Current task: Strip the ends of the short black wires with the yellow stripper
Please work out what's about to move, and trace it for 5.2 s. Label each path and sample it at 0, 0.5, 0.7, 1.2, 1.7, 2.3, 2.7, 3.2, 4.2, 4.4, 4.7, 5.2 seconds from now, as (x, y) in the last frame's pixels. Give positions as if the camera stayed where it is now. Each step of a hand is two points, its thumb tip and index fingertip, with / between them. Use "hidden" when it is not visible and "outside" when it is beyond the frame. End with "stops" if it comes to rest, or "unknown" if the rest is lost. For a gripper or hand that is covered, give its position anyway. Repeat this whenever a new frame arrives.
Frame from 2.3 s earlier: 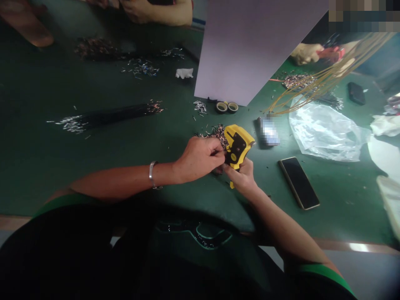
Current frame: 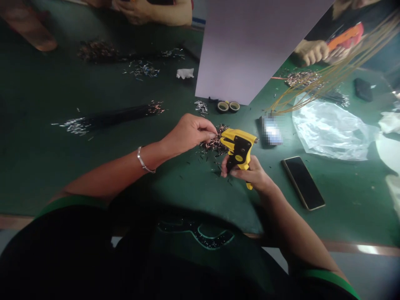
yellow and black wire stripper: (240, 151) (237, 149) (235, 149) (233, 147) (232, 148) (249, 143) (258, 143) (253, 145) (237, 145) (237, 146) (238, 147) (237, 149)
short black wire: (218, 136) (217, 135) (216, 133) (215, 131) (216, 130) (216, 136) (225, 156) (222, 154) hidden hidden hidden hidden
left hand: (214, 135)/(216, 139) (213, 135)/(217, 137) (212, 134)/(216, 134) (211, 131)/(215, 132) (210, 129)/(214, 131) (213, 135)/(216, 140) (222, 156)/(219, 163) (217, 153)/(214, 160) (217, 146)/(214, 155) (218, 148)/(215, 158) (220, 151)/(215, 162) (220, 152)/(214, 163)
right hand: (230, 174)/(226, 167) (225, 169)/(225, 166) (222, 168)/(224, 165) (221, 167)/(222, 164) (218, 162)/(222, 161) (231, 161)/(231, 154) (233, 162)/(234, 156) (231, 163)/(234, 157) (220, 164)/(221, 160) (220, 165)/(221, 161) (221, 165)/(224, 165) (222, 165)/(224, 165)

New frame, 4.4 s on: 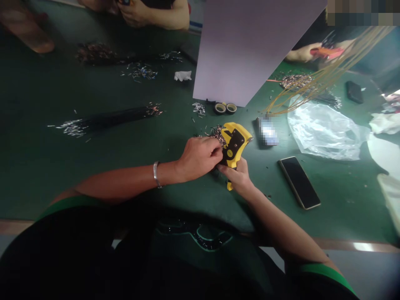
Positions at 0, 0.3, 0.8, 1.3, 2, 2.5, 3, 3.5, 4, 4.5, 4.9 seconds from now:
yellow and black wire stripper: (234, 147) (234, 148) (234, 150) (232, 149) (235, 146) (242, 144) (238, 150) (236, 150) (232, 151) (226, 149) (226, 146)
short black wire: hidden hidden hidden hidden (225, 151) (216, 139) (215, 135) (215, 136) (214, 134) (212, 129) (211, 129)
left hand: (216, 149)/(213, 159) (218, 152)/(213, 162) (218, 153)/(212, 164) (218, 153)/(212, 164) (216, 148)/(216, 156) (210, 142)/(217, 140) (211, 137)/(214, 137) (213, 137)/(215, 138) (211, 136)/(214, 137) (210, 130)/(211, 131) (207, 129)/(210, 130)
right hand: (218, 166)/(219, 162) (219, 166)/(222, 166) (220, 166)/(222, 166) (220, 164)/(222, 167) (217, 158)/(222, 162) (226, 162)/(224, 157) (228, 174)/(222, 163) (227, 173)/(222, 164) (223, 171)/(221, 166) (218, 168)/(218, 164) (217, 166)/(218, 162)

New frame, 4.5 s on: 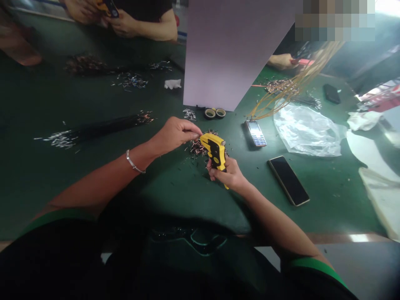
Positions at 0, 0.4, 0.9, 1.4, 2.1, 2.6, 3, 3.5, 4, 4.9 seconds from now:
yellow and black wire stripper: (216, 153) (215, 151) (214, 150) (215, 149) (228, 149) (195, 174) (201, 179) stops
short black wire: (202, 135) (201, 135) (201, 134) (199, 134) (191, 128) (193, 131) (201, 146) (210, 158) (210, 159) (208, 167)
left hand: (199, 136)/(201, 136) (197, 135)/(200, 135) (197, 134)/(200, 134) (196, 135)/(199, 135) (189, 129)/(191, 131) (190, 132)/(192, 134) (197, 146)/(200, 148) (203, 157)/(205, 161) (199, 156)/(201, 163) (218, 159)/(216, 159)
right hand: (210, 172)/(210, 168) (209, 170)/(209, 166) (208, 168)/(209, 164) (209, 168)/(210, 164) (222, 159)/(216, 159) (201, 182)/(205, 173) (212, 165)/(211, 161) (218, 162)/(212, 159) (222, 157)/(219, 159) (204, 173)/(200, 173)

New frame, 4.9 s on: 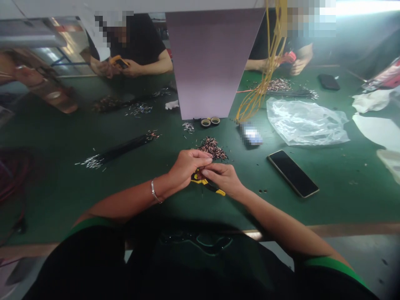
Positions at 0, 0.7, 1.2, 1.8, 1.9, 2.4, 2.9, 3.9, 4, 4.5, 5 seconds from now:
yellow and black wire stripper: (204, 181) (204, 181) (195, 170) (200, 155) (196, 153) (192, 152) (196, 158) (198, 163) (199, 163) (195, 161) (194, 160)
short black wire: (205, 167) (211, 169) (208, 169) (221, 155) (221, 154) (221, 159) (217, 165) (213, 168) (213, 169) (210, 168) (218, 156)
left hand: (213, 160)/(211, 160) (201, 191)/(198, 187) (206, 177)/(203, 174) (204, 180)/(205, 165) (202, 179)/(201, 164) (192, 180)/(201, 164) (196, 187)/(206, 171) (201, 186)/(202, 179) (201, 186)/(201, 181) (198, 180)/(195, 178) (194, 187)/(201, 177)
right hand: (201, 173)/(200, 175) (212, 169)/(211, 175) (211, 168)/(211, 174) (221, 159)/(219, 166) (223, 158)/(220, 164) (223, 160)/(219, 163) (219, 166)/(214, 172) (216, 169)/(212, 176) (216, 170)/(211, 177) (214, 170)/(210, 176) (223, 158)/(218, 160)

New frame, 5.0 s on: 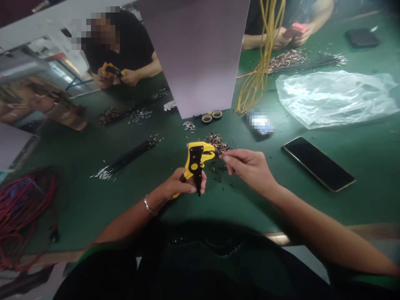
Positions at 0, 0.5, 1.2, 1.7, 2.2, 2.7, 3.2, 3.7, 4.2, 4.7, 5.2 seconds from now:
yellow and black wire stripper: (195, 163) (198, 167) (200, 169) (199, 169) (200, 168) (199, 165) (186, 157) (182, 152) stops
short black wire: (221, 156) (223, 159) (223, 160) (223, 161) (223, 160) (223, 160) (222, 156) (219, 169) (216, 172) (220, 161) (220, 162)
left hand: (198, 193)/(206, 180) (197, 198)/(207, 186) (201, 198)/(207, 188) (203, 196)/(206, 190) (205, 195)/(204, 190) (205, 188)/(199, 186) (197, 182)/(199, 174) (197, 172)/(195, 166) (200, 177)/(197, 171) (198, 174)/(194, 169) (196, 172)/(193, 167)
right hand: (226, 158)/(222, 161) (227, 162)/(224, 166) (226, 163)/(225, 170) (225, 164)/(224, 170) (225, 164)/(224, 169) (225, 163)/(223, 167) (226, 161)/(223, 163) (222, 170)/(218, 175) (218, 175)/(212, 179) (224, 162)/(223, 169) (222, 164)/(222, 170)

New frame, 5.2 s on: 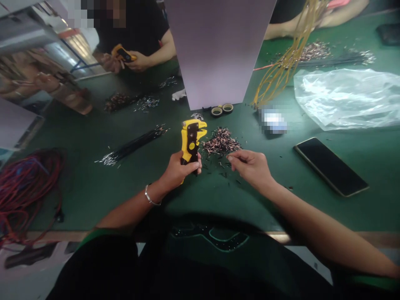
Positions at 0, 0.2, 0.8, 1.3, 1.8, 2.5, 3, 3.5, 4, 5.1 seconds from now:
yellow and black wire stripper: (191, 142) (195, 146) (206, 157) (211, 162) (213, 163) (214, 165) (213, 161) (206, 156) (209, 163) (205, 162)
short black wire: (228, 156) (229, 156) (233, 159) (227, 165) (227, 165) (222, 168) (225, 167) (233, 152) stops
left hand: (204, 164)/(200, 159) (206, 167)/(202, 162) (214, 181)/(214, 175) (219, 188)/(220, 181) (221, 189)/(217, 186) (217, 186)/(214, 186) (216, 182)/(208, 182) (212, 184)/(210, 179) (213, 192)/(215, 185) (214, 186)/(204, 184)
right hand: (230, 158)/(229, 165) (232, 158)/(230, 164) (235, 160)/(229, 166) (230, 171)/(225, 170) (229, 171)/(226, 171) (224, 176)/(222, 180) (226, 170)/(219, 173) (240, 157)/(231, 158) (240, 162)/(235, 170) (235, 159)/(232, 164)

